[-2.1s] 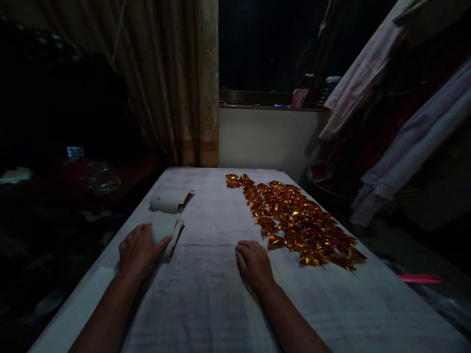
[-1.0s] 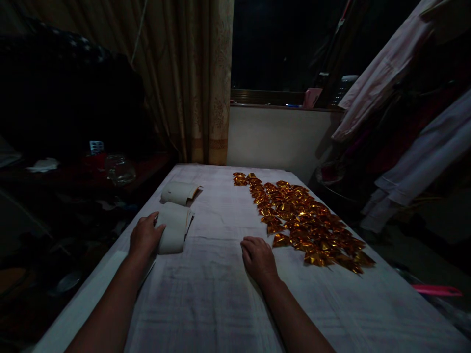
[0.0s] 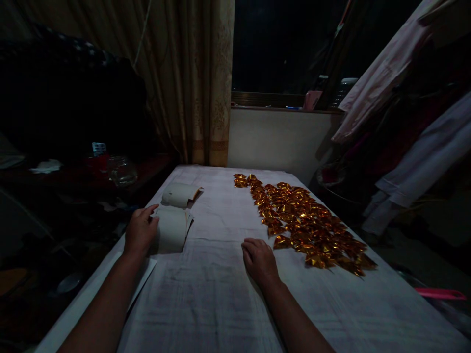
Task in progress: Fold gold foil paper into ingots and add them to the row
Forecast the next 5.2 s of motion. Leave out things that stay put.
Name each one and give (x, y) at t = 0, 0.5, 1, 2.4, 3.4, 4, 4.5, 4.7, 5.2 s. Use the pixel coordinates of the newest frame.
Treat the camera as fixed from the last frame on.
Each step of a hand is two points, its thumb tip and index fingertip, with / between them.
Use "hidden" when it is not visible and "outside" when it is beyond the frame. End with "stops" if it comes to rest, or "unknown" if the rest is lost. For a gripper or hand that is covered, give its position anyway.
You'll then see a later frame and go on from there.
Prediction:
gold foil paper sheet: (171, 228) (172, 228) (181, 220) (223, 216) (229, 241) stops
left hand: (156, 215)/(157, 206) (153, 217)/(158, 206) (174, 208)/(174, 193) (209, 224)/(211, 211) (232, 266)/(236, 268) (223, 235)/(228, 231) (225, 232)/(227, 230) (225, 232)/(226, 231) (227, 235)/(230, 229)
right hand: (246, 249)/(240, 246) (246, 249)/(239, 246) (247, 247)/(242, 242) (254, 241)/(249, 236) (245, 247)/(233, 250) (244, 239)/(241, 241) (238, 237)/(241, 233) stops

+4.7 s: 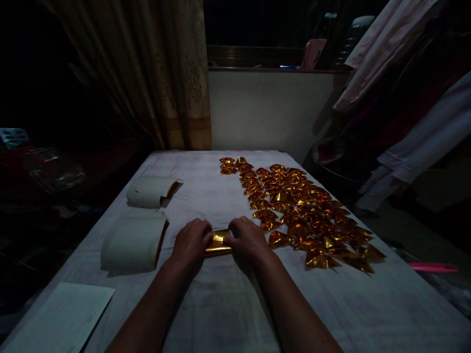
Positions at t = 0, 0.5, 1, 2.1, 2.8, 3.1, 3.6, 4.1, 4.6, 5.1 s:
right hand: (226, 239)/(229, 231) (227, 239)/(227, 235) (227, 234)/(226, 224) (230, 222)/(231, 220) (229, 223)/(231, 227) (230, 221)/(233, 226) (230, 224)/(227, 220) (233, 229)/(226, 223) (227, 235)/(220, 238) (230, 243)/(222, 246)

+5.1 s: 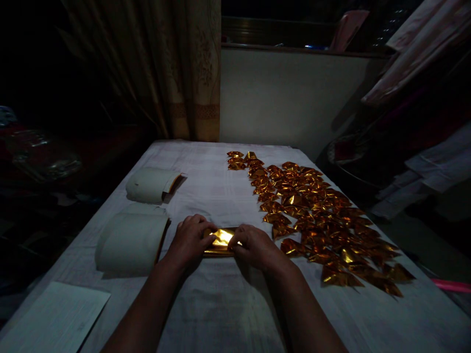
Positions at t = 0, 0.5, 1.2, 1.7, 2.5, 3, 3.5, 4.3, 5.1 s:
left hand: (211, 236)/(217, 231) (211, 236)/(216, 231) (211, 236)/(217, 231) (211, 236)/(217, 231) (211, 236)/(217, 232) (213, 239)/(217, 232) (220, 252)/(218, 234) (205, 255)/(211, 231) (196, 251)/(211, 231)
right hand: (236, 248)/(228, 250) (240, 253)/(237, 253) (226, 239)/(225, 240) (223, 250)/(226, 250) (242, 253)/(233, 254) (221, 276)/(225, 244) (221, 278)/(226, 245) (220, 278)/(226, 244) (232, 286)/(237, 250)

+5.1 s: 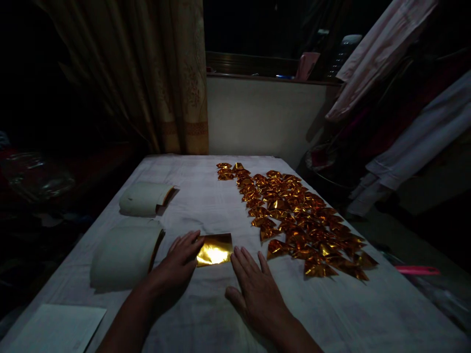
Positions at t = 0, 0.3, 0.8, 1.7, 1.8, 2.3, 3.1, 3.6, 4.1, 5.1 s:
left hand: (192, 259)/(205, 240) (200, 259)/(213, 243) (230, 290)/(228, 258) (211, 278)/(214, 255) (216, 269)/(218, 248) (209, 257)/(212, 239) (194, 262)/(200, 247) (204, 263)/(205, 249) (205, 260)/(209, 256) (204, 255)/(201, 236)

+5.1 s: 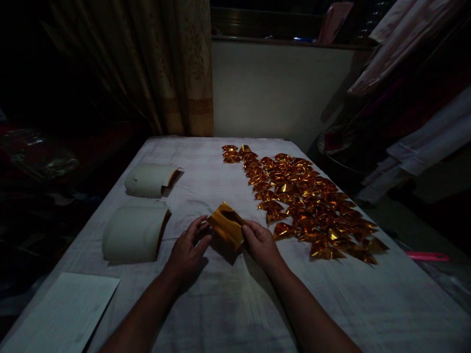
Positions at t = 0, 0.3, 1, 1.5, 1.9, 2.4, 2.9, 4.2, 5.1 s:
gold foil paper sheet: (227, 227) (223, 228) (222, 234) (222, 236) (222, 239) (222, 240) (221, 238) (224, 238) (226, 238)
left hand: (208, 235)/(205, 218) (204, 231)/(201, 215) (215, 251)/(219, 247) (215, 246)/(212, 251) (213, 248)/(208, 254) (210, 247)/(205, 255) (211, 247)/(204, 254) (208, 253)/(224, 248) (216, 257)/(231, 248)
right hand: (242, 226)/(233, 224) (243, 231)/(233, 224) (229, 250)/(223, 248) (237, 245)/(233, 246) (241, 242)/(239, 245) (239, 239)/(241, 244) (238, 238)/(241, 244) (233, 241)/(235, 237) (240, 240)/(235, 238)

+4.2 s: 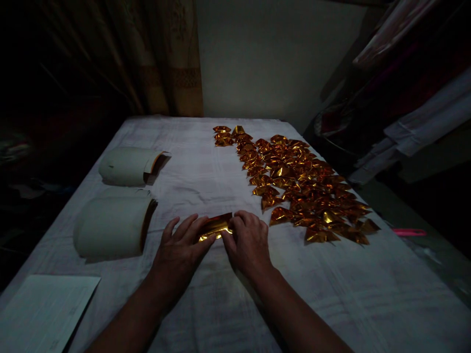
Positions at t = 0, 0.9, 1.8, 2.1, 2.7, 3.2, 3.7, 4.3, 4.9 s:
gold foil paper sheet: (216, 227) (218, 227) (213, 228) (215, 218) (217, 218) (216, 218) (217, 220) (214, 216) (206, 222)
left hand: (200, 243)/(216, 237) (208, 247)/(224, 236) (200, 239)/(203, 243) (202, 230)/(208, 232) (207, 236)/(211, 229) (211, 241)/(219, 229) (207, 237)/(208, 235) (200, 226)/(196, 216) (189, 217)/(188, 215)
right hand: (226, 229)/(228, 225) (234, 227)/(228, 226) (233, 227)/(229, 225) (229, 226)/(225, 219) (226, 248)/(230, 222) (220, 250)/(220, 226) (236, 235)/(234, 214) (234, 213)/(228, 214) (222, 213)/(224, 215)

